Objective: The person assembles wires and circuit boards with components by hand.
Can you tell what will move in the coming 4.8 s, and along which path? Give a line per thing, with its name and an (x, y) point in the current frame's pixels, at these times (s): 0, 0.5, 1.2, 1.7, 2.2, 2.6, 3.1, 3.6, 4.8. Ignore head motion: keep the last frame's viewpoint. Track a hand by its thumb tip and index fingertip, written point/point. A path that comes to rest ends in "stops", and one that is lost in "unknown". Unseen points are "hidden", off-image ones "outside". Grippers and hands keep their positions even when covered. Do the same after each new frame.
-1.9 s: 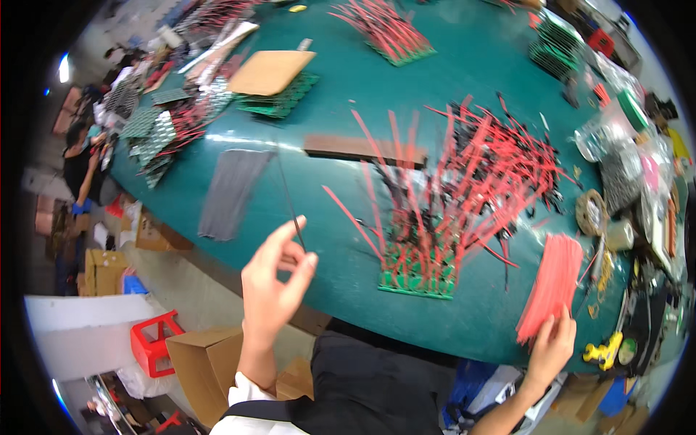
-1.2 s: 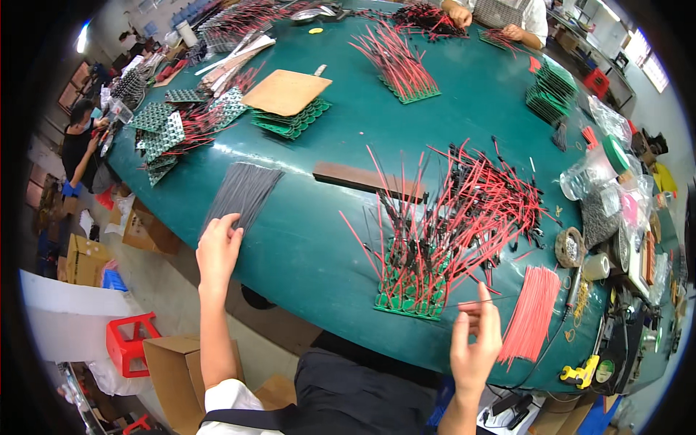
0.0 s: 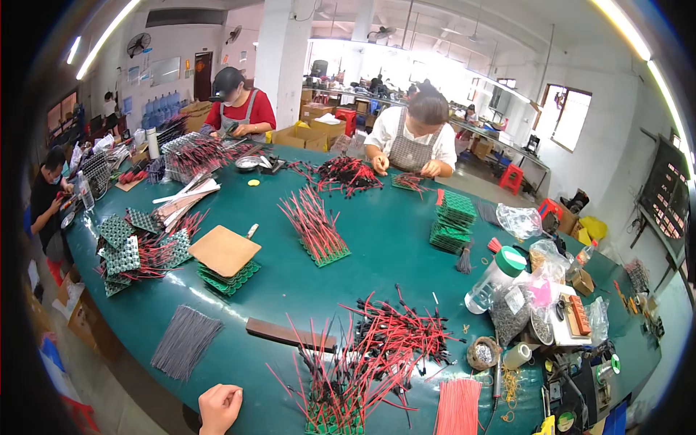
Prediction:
tan backing board: (224, 250) (224, 250) (224, 250) (224, 250) (224, 250) (224, 250) (225, 244) (213, 185) outside
left hand: (239, 392)/(238, 392) (235, 394)/(234, 394) (229, 398)/(229, 397) (230, 398)/(230, 398) (239, 393)/(238, 393) (236, 336)/(234, 334) (260, 266)/(237, 251) (203, 214)/(200, 204) outside
right hand: outside outside (405, 430)/(410, 424) (407, 427)/(411, 422) outside outside outside outside (398, 386)/(396, 379)

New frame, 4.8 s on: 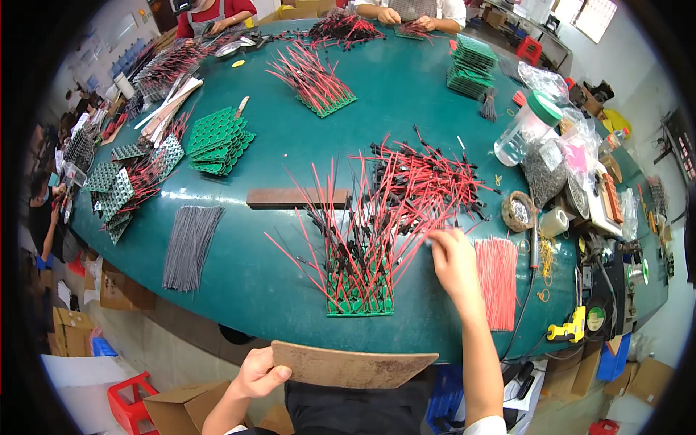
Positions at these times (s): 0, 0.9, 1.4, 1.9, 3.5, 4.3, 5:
green circuit board panel with wires: (360, 287) (360, 287) (360, 287) hidden (332, 292) (344, 291) (334, 288)
tan backing board: (353, 366) (355, 335) (368, 344) (361, 273) (329, 296) (326, 303) (325, 297)
left hand: (289, 370)/(294, 360) (294, 349)/(298, 339) (306, 355)/(308, 348) (320, 268)/(316, 264) (325, 333)/(338, 323) (327, 330)/(344, 286) (350, 320)/(329, 282)
right hand: (432, 245)/(429, 237) (443, 286)/(430, 276) (448, 295)/(438, 278) (405, 267)/(412, 264) (383, 269)/(351, 271) (311, 245)/(319, 239) (291, 224)/(278, 206)

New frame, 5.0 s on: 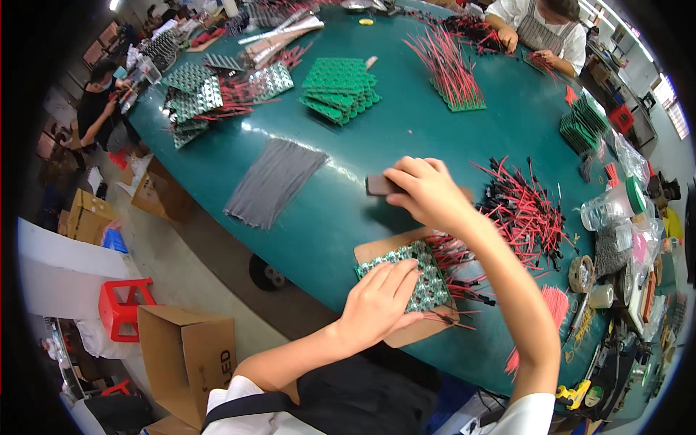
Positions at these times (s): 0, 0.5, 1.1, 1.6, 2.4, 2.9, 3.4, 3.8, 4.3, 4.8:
green circuit board panel with wires: (406, 278) (403, 279) (409, 277) (419, 289) (415, 284) (423, 282) (424, 284) (410, 283) (416, 282) (420, 281)
long brown bar: (419, 189) (465, 233) stops
soldering iron: (579, 308) (579, 308) (579, 308) (574, 298) (589, 318) (574, 282) (575, 289) stops
left hand: (418, 316)/(418, 274) (418, 315)/(416, 274) (411, 314)/(410, 274) (399, 315)/(409, 292) (401, 329)/(411, 314) (433, 321)/(449, 318) (430, 298)/(444, 292) (408, 285)/(417, 277) (414, 278)/(423, 273) (416, 278)/(425, 275)
right hand: (397, 203)/(393, 180) (462, 262)/(442, 247) (579, 311)/(580, 295) (575, 316)/(570, 297) (586, 355)/(593, 336) (584, 306)/(580, 293) (612, 268)/(623, 252) (613, 259)/(620, 251) (616, 257)/(619, 254) (601, 258)/(606, 250)

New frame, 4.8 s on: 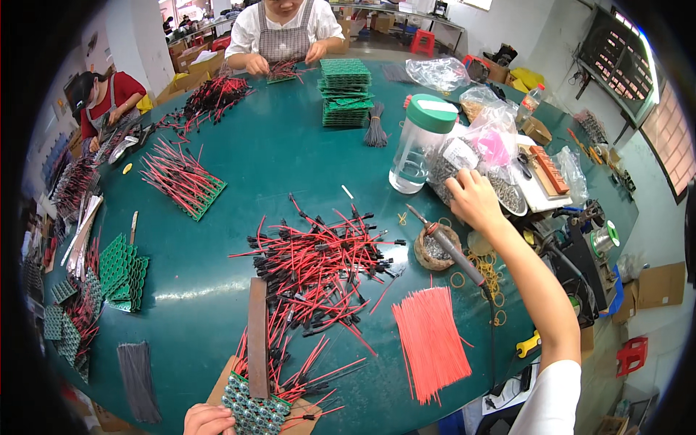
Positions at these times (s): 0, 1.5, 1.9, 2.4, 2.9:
green circuit board panel with wires: (254, 407) (242, 421) stops
soldering iron: (452, 250) (456, 214) (451, 247) (436, 317) (397, 430)
left hand: (228, 422)/(229, 419) outside outside unknown
right hand: (456, 196)/(453, 186) (488, 222)/(472, 218) (534, 255)/(510, 239) (530, 328)/(508, 313) outside/(360, 432)

